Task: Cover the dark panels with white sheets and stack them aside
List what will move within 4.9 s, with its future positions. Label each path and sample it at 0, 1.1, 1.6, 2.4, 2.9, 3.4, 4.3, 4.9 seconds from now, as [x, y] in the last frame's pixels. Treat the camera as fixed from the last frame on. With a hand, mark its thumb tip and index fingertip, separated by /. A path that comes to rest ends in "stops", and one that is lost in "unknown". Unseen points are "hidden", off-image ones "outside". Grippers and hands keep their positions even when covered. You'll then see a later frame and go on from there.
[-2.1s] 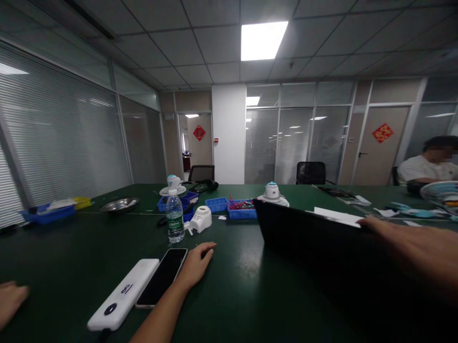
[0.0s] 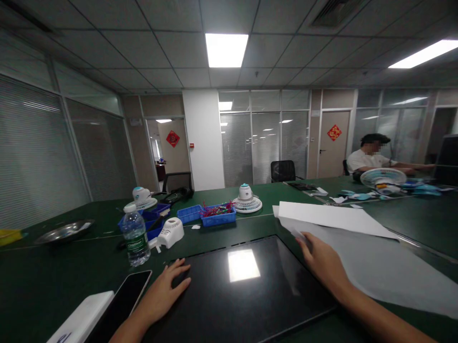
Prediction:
glossy grey translucent sheet: [372, 262] [244, 290] [242, 288] [242, 288] [242, 288] hidden hidden hidden
opaque white sheet: [333, 216] [333, 216] [333, 216] [341, 229] [313, 231] [243, 281] [236, 286] [236, 286]
frosted translucent sheet: hidden hidden hidden [334, 229] [334, 229] [334, 229] [339, 231] [347, 238]
left hand: [190, 279]/[190, 267] [183, 284]/[186, 265] [172, 289]/[183, 265] [183, 277]/[185, 262] [184, 277]/[186, 263] [185, 280]/[184, 260] [181, 284]/[187, 263] [182, 280]/[185, 264]
right hand: [300, 241]/[298, 236] [268, 337]/[247, 306] [316, 238]/[321, 227] [319, 236]/[327, 234] [304, 241]/[291, 230] [234, 337]/[237, 328] [311, 238]/[319, 230] [321, 236]/[320, 234]

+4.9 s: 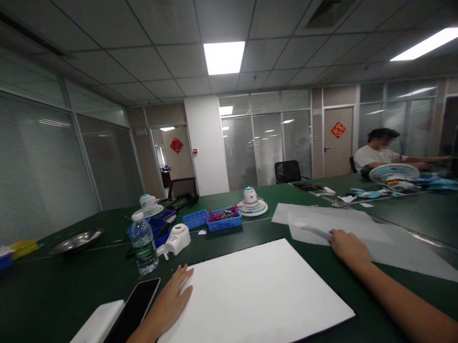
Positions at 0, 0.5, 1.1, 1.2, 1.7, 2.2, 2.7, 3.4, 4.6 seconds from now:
opaque white sheet: [250, 291] [250, 291] [250, 291] [242, 297] [243, 296] stops
frosted translucent sheet: [358, 240] [300, 244] [251, 256] [256, 258] [257, 280] [248, 288] [246, 291] [248, 293] hidden
frosted translucent sheet: [322, 215] [322, 215] [322, 215] [322, 215] [322, 215] [322, 215] [322, 215] [336, 231] [261, 284]
left hand: [191, 287]/[193, 271] [191, 283]/[193, 272] [190, 284]/[192, 272] [190, 281]/[192, 271] [186, 287]/[190, 269] [189, 281]/[190, 268] [190, 284]/[191, 270] [191, 284]/[192, 272] [188, 276]/[192, 269]
right hand: [331, 238]/[330, 236] [289, 260]/[277, 252] [263, 305]/[259, 275] [256, 327]/[252, 289] outside/[236, 330] outside/[237, 320] outside/[239, 312] [319, 240]/[332, 235] unknown

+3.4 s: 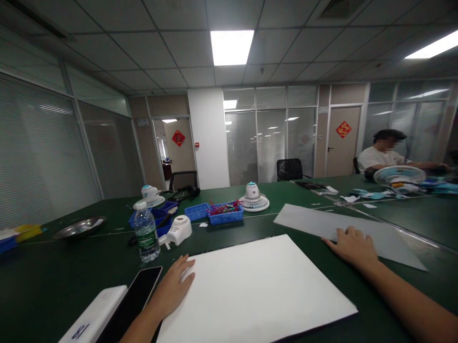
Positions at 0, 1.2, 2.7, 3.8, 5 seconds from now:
dark flat panel: hidden hidden hidden [256, 280] [385, 255]
opaque white sheet: [250, 286] [250, 286] [250, 286] [257, 260] hidden
frosted translucent sheet: [343, 230] [271, 279] [243, 288] [249, 261] hidden
left hand: [194, 274]/[195, 263] [192, 266]/[195, 259] [191, 277]/[192, 260] [199, 279]/[203, 262] [196, 272]/[195, 253]

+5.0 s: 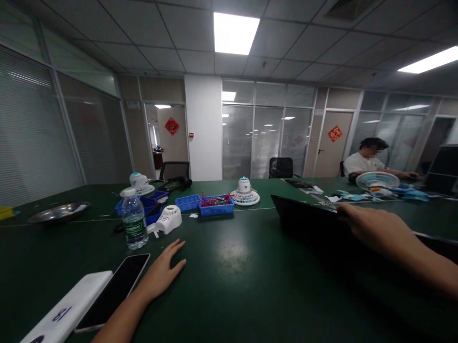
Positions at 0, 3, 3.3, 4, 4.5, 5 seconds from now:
dark flat panel: [358, 248] [249, 294] [231, 278] stops
glossy grey translucent sheet: hidden [364, 273] [364, 273] [362, 269] [275, 212] [251, 272]
left hand: [184, 260]/[184, 242] [177, 247]/[183, 246] [197, 267]/[194, 250] [191, 258]/[186, 246] [181, 258]/[174, 248] [181, 258]/[175, 248]
right hand: [348, 216]/[341, 214] outside/[245, 338] [235, 334]/[223, 295] [285, 242]/[294, 234] [303, 209]/[295, 211] [293, 237]/[293, 224]

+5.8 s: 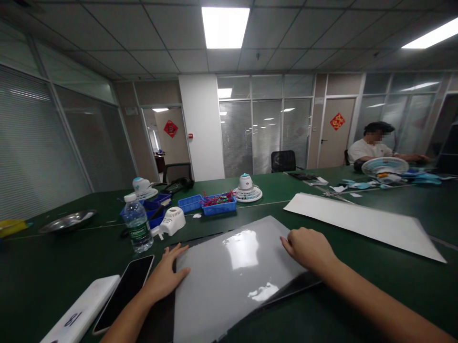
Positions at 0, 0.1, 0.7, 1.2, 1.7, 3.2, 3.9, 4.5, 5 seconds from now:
opaque white sheet: [361, 221] [361, 221] [361, 221] [361, 221] [361, 221] [361, 221] [361, 221] [363, 227] [345, 226]
frosted translucent sheet: hidden hidden [365, 220] [362, 223] [299, 238] [238, 271] [238, 271] hidden hidden
frosted translucent sheet: hidden hidden hidden hidden [363, 221] [369, 230] [270, 257] [238, 270] [238, 270]
left hand: [187, 269]/[186, 247] [182, 267]/[185, 246] [185, 263]/[185, 248] [184, 258]/[183, 247] [189, 255]/[185, 247] [185, 262]/[193, 243] [184, 257]/[187, 248] [187, 261]/[187, 247] [185, 262]/[187, 250]
right hand: [280, 237]/[288, 245] [277, 243]/[279, 242] [319, 225]/[319, 214] [335, 223]/[333, 226] [282, 248]/[272, 242] [330, 225]/[328, 229] [268, 292]/[252, 278] [316, 225]/[315, 215] [320, 224]/[313, 219]

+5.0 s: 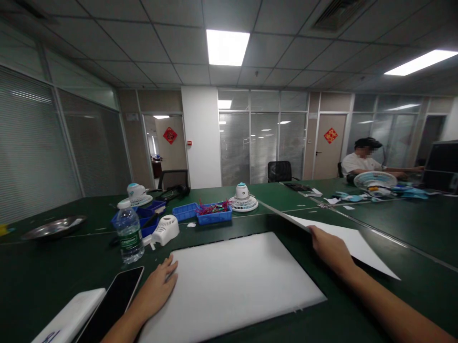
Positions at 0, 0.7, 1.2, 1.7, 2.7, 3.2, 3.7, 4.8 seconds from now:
dark flat panel: hidden hidden hidden hidden [242, 301] [243, 289] [273, 262] [346, 229]
opaque white sheet: [336, 240] [232, 284] [228, 279] [231, 279] [231, 265] [236, 259] [264, 249] hidden
left hand: [177, 275]/[179, 262] [179, 273]/[177, 258] [176, 273]/[177, 259] [180, 271]/[179, 261] [171, 275]/[179, 261] [184, 277]/[187, 261] [177, 267]/[179, 247] [175, 265]/[181, 260]
right hand: [313, 237]/[307, 232] [249, 341]/[233, 317] [258, 339]/[237, 301] [256, 333]/[236, 300] [274, 306]/[258, 297] [281, 278]/[270, 270] [303, 257]/[293, 250] [340, 210]/[330, 207]

